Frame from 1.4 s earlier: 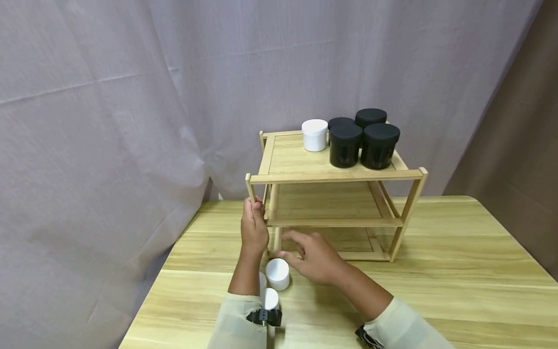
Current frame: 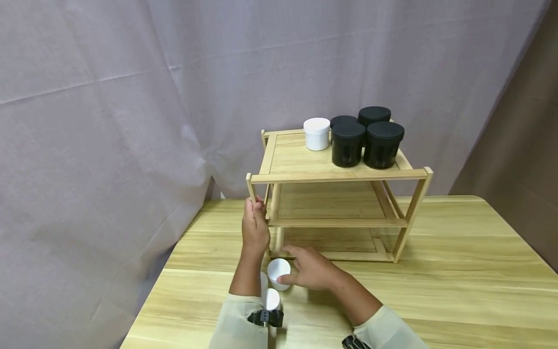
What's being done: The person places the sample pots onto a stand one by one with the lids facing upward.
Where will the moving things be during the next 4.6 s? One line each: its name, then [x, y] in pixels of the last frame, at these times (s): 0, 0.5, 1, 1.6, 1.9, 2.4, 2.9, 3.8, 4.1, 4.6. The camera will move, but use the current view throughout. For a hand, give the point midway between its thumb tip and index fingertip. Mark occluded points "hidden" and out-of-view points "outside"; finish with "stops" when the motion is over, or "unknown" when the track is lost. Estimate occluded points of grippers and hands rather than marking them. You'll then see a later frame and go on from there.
larger white lidded pot: [279, 273] [279, 273] [280, 274] [281, 274] [283, 271] [291, 266] [297, 266] [310, 265] [309, 258] [310, 239]
right hand: [288, 262] [286, 269] [288, 270] [288, 270] [289, 268] [299, 263] [305, 261] [318, 264] [319, 254] [321, 234]

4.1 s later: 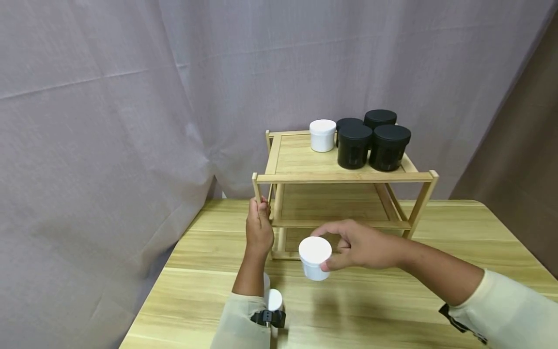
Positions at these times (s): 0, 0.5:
larger white lidded pot: [316, 258] [319, 239]
right hand: [324, 255] [328, 234]

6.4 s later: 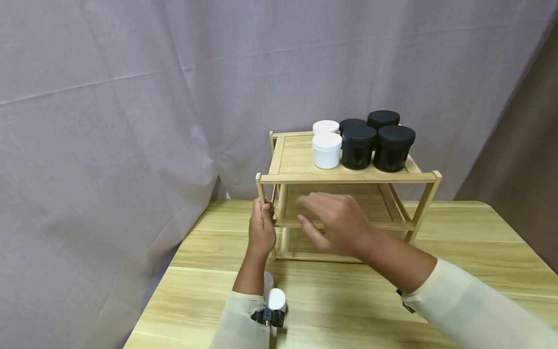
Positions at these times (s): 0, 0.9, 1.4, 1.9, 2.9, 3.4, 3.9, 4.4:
right hand: [308, 210] [302, 249] [294, 266] [288, 284] [287, 302] [286, 305] [289, 304] [294, 293]

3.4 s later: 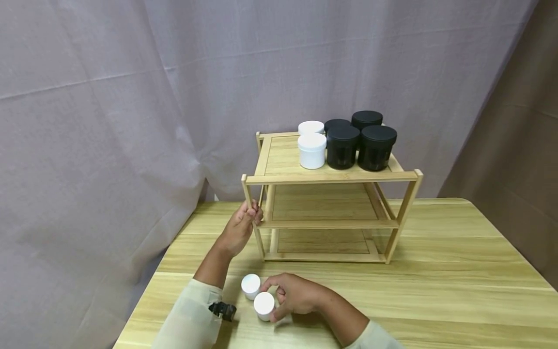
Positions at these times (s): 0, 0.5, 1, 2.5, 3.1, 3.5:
small white lidded pot: [265, 306] [267, 307] [271, 295] [295, 234] [298, 223] [293, 209]
right hand: [274, 307] [278, 306] [282, 294] [305, 235] [309, 222] [305, 208]

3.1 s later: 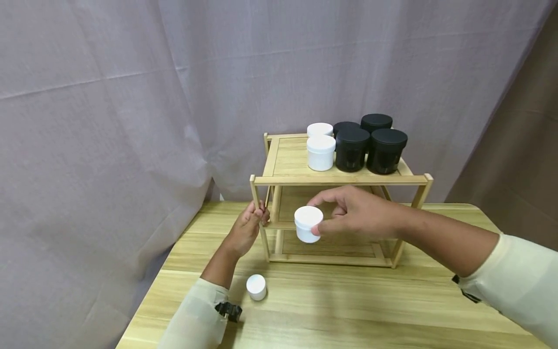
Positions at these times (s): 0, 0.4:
small white lidded pot: [309, 224] [305, 210]
right hand: [318, 223] [315, 210]

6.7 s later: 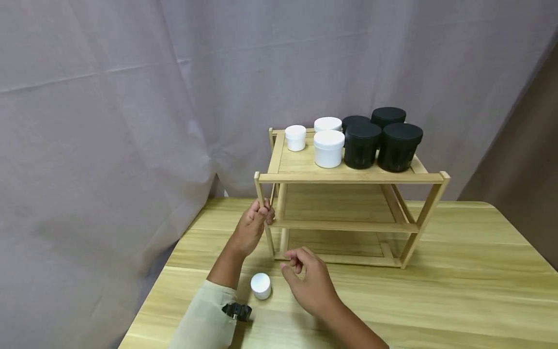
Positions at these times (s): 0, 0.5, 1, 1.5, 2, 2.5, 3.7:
small white lidded pot: [261, 286] [261, 286] [261, 286] [261, 287] [260, 288] [263, 284] [289, 267]
right hand: [290, 261] [280, 272] [277, 280] [269, 288] [266, 287] [271, 282] [296, 264]

